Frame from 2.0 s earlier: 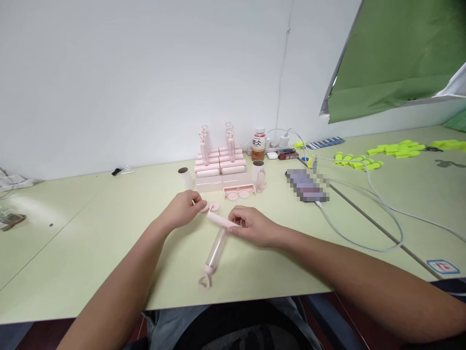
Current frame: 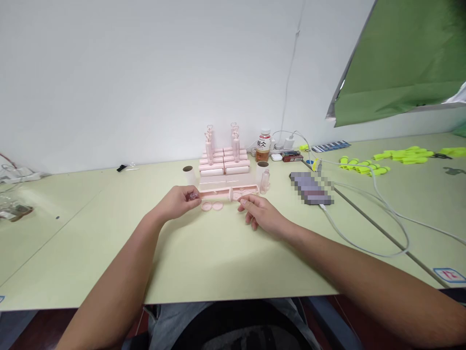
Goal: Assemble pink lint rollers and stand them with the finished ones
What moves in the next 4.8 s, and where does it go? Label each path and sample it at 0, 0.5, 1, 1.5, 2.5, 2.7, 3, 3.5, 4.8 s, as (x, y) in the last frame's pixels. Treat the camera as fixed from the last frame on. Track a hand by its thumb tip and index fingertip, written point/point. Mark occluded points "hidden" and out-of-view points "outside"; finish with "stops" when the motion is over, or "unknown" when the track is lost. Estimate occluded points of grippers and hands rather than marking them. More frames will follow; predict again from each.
clear pink handle tube: hidden hidden hidden hidden (219, 202) (207, 192) (178, 182) (186, 184) hidden
pink heart-shaped handle cap: hidden hidden hidden hidden (240, 220) (235, 236) (234, 231) (234, 229) hidden
left hand: (200, 201)/(196, 204) (200, 199)/(196, 201) (214, 212)/(212, 214) (219, 207)/(218, 207) (230, 194)/(222, 214) (216, 188)/(207, 203) (192, 191)/(183, 195) (192, 191)/(186, 190) (193, 181)/(192, 184)
right hand: (239, 201)/(238, 206) (237, 208)/(237, 211) (235, 215)/(235, 216) (235, 216)/(234, 217) (231, 226)/(240, 236) (232, 245)/(242, 250) (229, 239)/(248, 239) (230, 237)/(246, 239) (231, 228)/(235, 232)

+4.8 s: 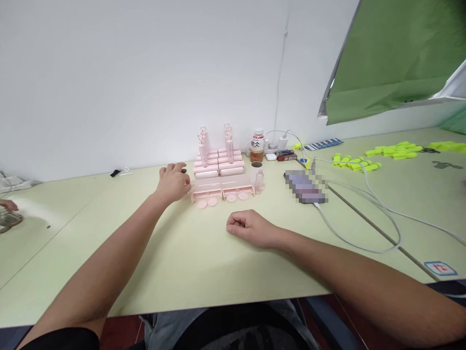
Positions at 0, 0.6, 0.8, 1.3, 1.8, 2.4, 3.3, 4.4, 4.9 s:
pink roller head frame: (206, 170) (206, 170) (206, 170) (206, 170) (202, 164) (228, 190) (185, 187) (225, 207) (222, 229)
clear pink handle tube: (204, 155) (204, 155) (204, 155) (204, 155) (198, 150) (207, 171) (161, 188) hidden (201, 244)
pink heart-shaped handle cap: (202, 138) (202, 138) (202, 138) (202, 138) (193, 136) (179, 150) (140, 189) hidden (176, 252)
translucent roller cover: (207, 175) (207, 175) (207, 175) (207, 175) (203, 170) (239, 201) (239, 206) hidden (240, 201)
white adhesive roll: hidden hidden hidden hidden hidden (237, 199) (195, 186) (236, 205) (231, 226)
round pink end disc: hidden hidden hidden hidden hidden hidden hidden (232, 188) (219, 216)
left hand: (188, 184)/(188, 187) (191, 188)/(187, 192) (191, 182)/(188, 185) (199, 145)/(203, 140) (193, 137)/(194, 138) (191, 153)/(185, 141) (185, 182)/(188, 186) (223, 208)/(217, 213) (223, 234)/(221, 217)
right hand: (227, 230)/(231, 234) (226, 231)/(230, 235) (227, 231)/(230, 235) (228, 230)/(230, 233) (228, 230)/(230, 233) (235, 209)/(230, 203) (248, 215)/(237, 203) (232, 221)/(230, 206) (223, 247)/(223, 230)

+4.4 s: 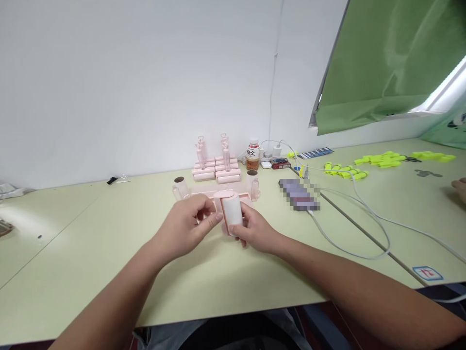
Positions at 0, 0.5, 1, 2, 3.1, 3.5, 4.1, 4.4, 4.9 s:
pink roller head frame: (221, 215) (219, 237) (220, 228) (182, 259) (178, 263) (177, 262) (175, 261) (166, 253) (163, 251)
clear pink handle tube: hidden (198, 253) (199, 231) hidden hidden hidden hidden hidden hidden
pink heart-shaped handle cap: hidden (172, 261) (182, 236) hidden hidden hidden hidden hidden hidden
white adhesive roll: (232, 213) (227, 234) (234, 216) (229, 222) (227, 228) (227, 229) (226, 226) (219, 219) (216, 217)
round pink end disc: (228, 195) (215, 224) (232, 200) (217, 215) (214, 224) (214, 225) (211, 221) (200, 211) (196, 210)
left hand: (220, 216)/(214, 221) (219, 242)/(218, 225) (219, 206)/(220, 203) (217, 226)/(220, 212) (217, 236)/(218, 221) (218, 238)/(213, 224) (214, 234)/(210, 221) (203, 222)/(197, 210) (202, 219)/(195, 209)
right hand: (229, 228)/(227, 214) (220, 256)/(220, 238) (223, 225)/(224, 215) (225, 238)/(224, 224) (225, 247)/(223, 235) (226, 247)/(221, 234) (225, 242)/(220, 227) (240, 231)/(218, 214) (235, 225)/(219, 211)

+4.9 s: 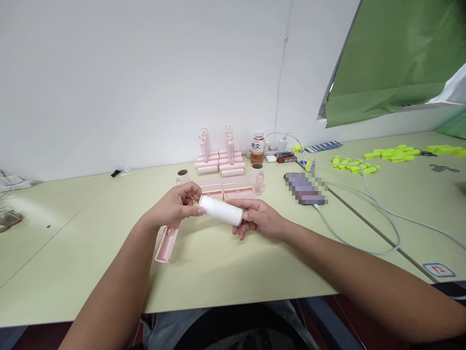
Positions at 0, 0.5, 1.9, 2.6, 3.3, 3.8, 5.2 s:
pink roller head frame: (167, 242) (177, 239) (187, 248) (185, 238) (198, 247) (199, 276) (234, 211)
white adhesive roll: (221, 210) (225, 205) (233, 211) (220, 193) (229, 185) (275, 187) (271, 193)
round pink end disc: (200, 202) (204, 197) (229, 225) (236, 224) (236, 224) hidden hidden
round pink end disc: (241, 218) (247, 218) hidden hidden (250, 226) (251, 227) hidden
left hand: (206, 212)/(199, 201) (210, 208)/(200, 196) (220, 208)/(210, 213) (207, 194)/(202, 197) (217, 201)/(207, 208) (243, 241)/(248, 231) (216, 167)/(211, 180)
right hand: (240, 218)/(223, 204) (248, 218)/(228, 198) (234, 226)/(233, 229) (258, 226)/(243, 228) (248, 207)/(241, 187) (267, 178)/(275, 169) unknown

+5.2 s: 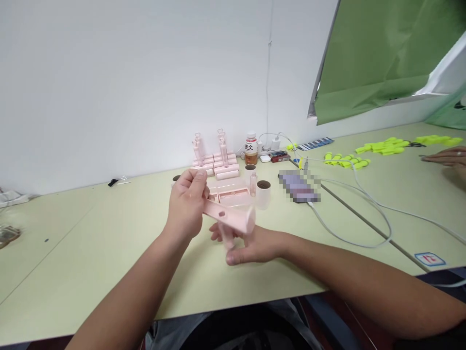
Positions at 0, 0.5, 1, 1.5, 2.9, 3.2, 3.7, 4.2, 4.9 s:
pink roller head frame: (227, 215) (219, 223) (214, 235) (211, 201) (241, 217) stops
clear pink handle tube: (227, 236) (229, 236) (231, 236) (229, 247) (230, 250) (231, 243) (228, 227) (219, 207) (216, 207)
left hand: (207, 172)/(203, 185) (223, 220)/(221, 235) (221, 238)/(220, 245) (212, 206)/(205, 214) (226, 218)/(232, 213) (224, 221)/(227, 213) (234, 227)/(233, 222) (203, 193)/(203, 211) (195, 191)/(196, 209)

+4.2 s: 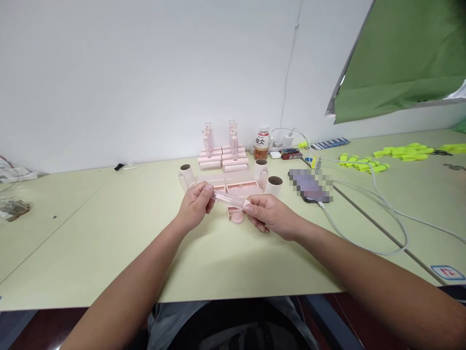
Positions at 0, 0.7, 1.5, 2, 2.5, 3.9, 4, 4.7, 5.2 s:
clear pink handle tube: (227, 199) (224, 199) (233, 213) (224, 201) (228, 221) (276, 197) (274, 197) stops
pink heart-shaped handle cap: (247, 205) (246, 204) (243, 212) (284, 193) (277, 201) hidden hidden (278, 202) (278, 202)
left hand: (212, 183)/(210, 202) (203, 181)/(204, 199) (242, 218)/(235, 214) (230, 201)/(229, 199) (237, 211)/(235, 206) (239, 207)/(237, 206) (238, 207)/(237, 209) (231, 164)/(234, 154) (232, 135)/(233, 134)
right hand: (242, 204)/(244, 217) (241, 208)/(240, 214) (245, 206)/(250, 220) (279, 194)/(295, 194) (278, 204)/(285, 202) (276, 187)/(281, 191) (274, 188)/(277, 192) (275, 179)/(278, 182) (280, 174)/(281, 179)

